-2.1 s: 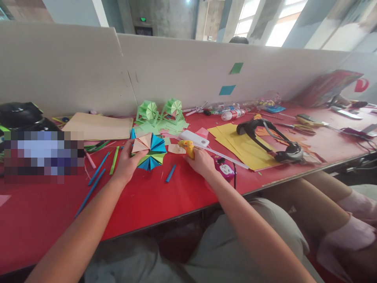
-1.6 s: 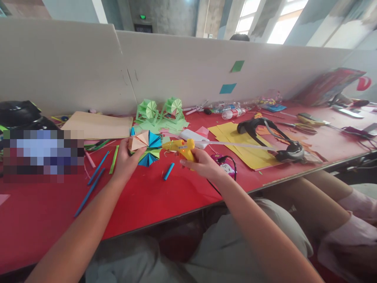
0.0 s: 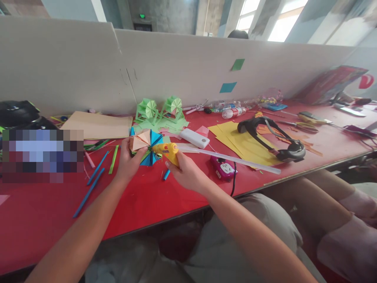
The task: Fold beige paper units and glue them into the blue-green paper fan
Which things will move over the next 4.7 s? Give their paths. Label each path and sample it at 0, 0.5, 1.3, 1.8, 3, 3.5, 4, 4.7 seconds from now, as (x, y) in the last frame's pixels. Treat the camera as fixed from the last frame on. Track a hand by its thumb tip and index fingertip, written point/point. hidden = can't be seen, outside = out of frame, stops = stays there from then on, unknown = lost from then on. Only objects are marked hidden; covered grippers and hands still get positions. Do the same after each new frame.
left hand: (147, 147)/(137, 139) (146, 147)/(136, 139) (148, 146)/(138, 139) (146, 146)/(135, 137) (149, 146)/(145, 143) (151, 147)/(146, 143) stops
right hand: (167, 162)/(176, 163) (169, 162)/(174, 163) (165, 163)/(172, 164) (166, 163)/(173, 165) (175, 161)/(171, 160) (175, 161)/(172, 161) (176, 160)/(172, 159) (173, 160)/(169, 157)

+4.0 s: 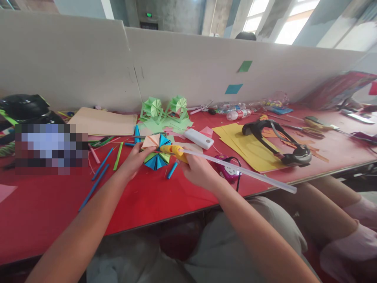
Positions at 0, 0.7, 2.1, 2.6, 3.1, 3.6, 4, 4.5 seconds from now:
blue, green and beige folded paper fan: (157, 150) (156, 151) (150, 144) (151, 145) (152, 145) (154, 146) (156, 146) (158, 147)
yellow hot glue gun: (176, 151) (175, 150) (193, 146) stops
short blue rolled paper stick: (173, 171) (173, 171) (173, 171) (170, 173) (170, 166) (170, 152) stops
left hand: (156, 146)/(151, 142) (157, 146)/(152, 144) (147, 144)/(138, 133) (148, 144)/(140, 133) (148, 145)/(140, 133) (151, 145)/(143, 135) (153, 146)/(145, 136) (155, 148)/(147, 138)
right hand: (181, 160)/(177, 158) (178, 160)/(174, 156) (192, 156)/(195, 149) (180, 169)/(170, 166) (173, 168)/(171, 167) (174, 155)/(169, 154) (173, 155)/(166, 155) (169, 154)/(166, 154)

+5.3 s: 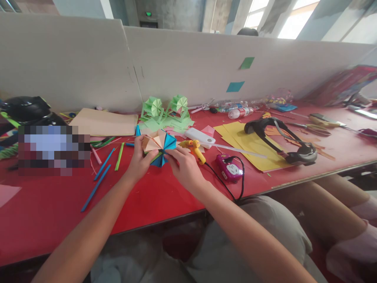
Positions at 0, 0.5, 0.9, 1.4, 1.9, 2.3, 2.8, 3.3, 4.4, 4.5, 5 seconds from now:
blue, green and beige folded paper fan: (160, 148) (159, 147) (159, 146) (165, 150) (164, 149) (162, 149) (162, 151) (165, 154) (166, 157) stops
left hand: (157, 149)/(149, 138) (156, 151)/(147, 138) (162, 160)/(150, 140) (170, 165)/(157, 138) (153, 156)/(152, 134) (152, 146)/(152, 137) (155, 149)/(151, 139) (157, 149)/(152, 142) (161, 154)/(158, 142) stops
right hand: (166, 155)/(162, 154) (163, 157)/(169, 156) (177, 142)/(173, 150) (177, 146)/(176, 142) (177, 150)/(178, 143) (180, 146)/(178, 145) (185, 140)/(174, 147) (169, 154)/(172, 148) (166, 160)/(175, 143) (166, 161)/(175, 143) (165, 163)/(172, 146)

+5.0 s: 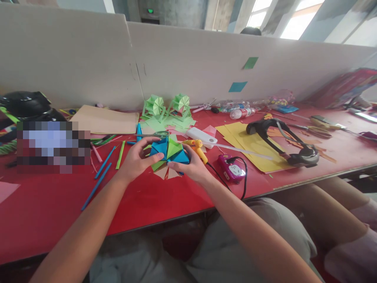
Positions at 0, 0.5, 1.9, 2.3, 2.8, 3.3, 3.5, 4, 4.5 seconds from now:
blue, green and beige folded paper fan: (168, 156) (166, 153) (155, 151) stops
yellow hot glue gun: (197, 145) (197, 145) (193, 147) (183, 161) (170, 166) (169, 167) (169, 167) (172, 167) (188, 151)
left hand: (164, 154)/(160, 141) (159, 148)/(155, 138) (154, 145)/(145, 136) (152, 144)/(142, 134) (154, 146)/(144, 134) (153, 145)/(143, 134) (154, 145)/(143, 134) (152, 144)/(143, 135) (152, 143)/(145, 133)
right hand: (167, 162)/(174, 145) (175, 150)/(178, 143) (190, 157)/(190, 156) (181, 168)/(183, 170) (178, 173)/(174, 167) (178, 173)/(175, 169) (179, 173)/(176, 169) (179, 174)/(175, 167) (183, 161)/(190, 168)

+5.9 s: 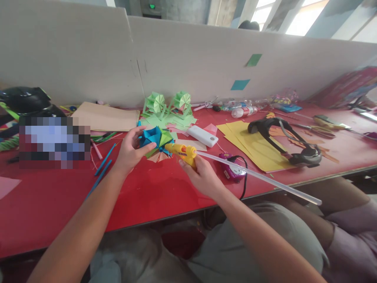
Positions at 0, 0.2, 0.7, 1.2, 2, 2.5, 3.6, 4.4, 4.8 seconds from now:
blue, green and beige folded paper fan: (157, 143) (157, 143) (155, 139) (152, 138) (156, 138) (162, 145) (165, 144) (164, 140) (162, 149)
yellow hot glue gun: (184, 152) (184, 152) (185, 152) (196, 144) stops
left hand: (156, 144)/(147, 128) (156, 144)/(147, 127) (151, 139)/(141, 127) (145, 135)/(138, 126) (148, 135)/(143, 128) (159, 144)/(156, 134) (157, 150)/(152, 129) (156, 144)/(150, 129) (152, 141)/(152, 134)
right hand: (181, 160)/(191, 169) (181, 160)/(190, 169) (181, 161)/(192, 169) (193, 149)/(195, 151) (188, 161)/(191, 161) (171, 151)/(173, 141) (174, 148)/(175, 141) (171, 148)/(178, 137) (172, 151)/(175, 140)

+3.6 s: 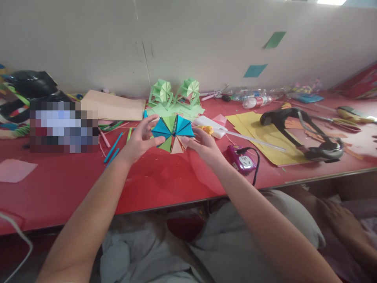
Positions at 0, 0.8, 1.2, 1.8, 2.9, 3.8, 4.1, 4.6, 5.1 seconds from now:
blue, green and beige folded paper fan: (173, 133) (172, 129) (169, 138) (170, 141) (171, 142) (172, 139) (171, 137) (175, 140) (174, 148)
left hand: (165, 139)/(159, 117) (164, 132)/(157, 118) (160, 129)/(159, 123) (164, 138)/(162, 132) (163, 137)/(163, 128) (159, 133)/(156, 135) (152, 127)/(148, 136) (160, 142)/(158, 137) (161, 145)/(161, 143)

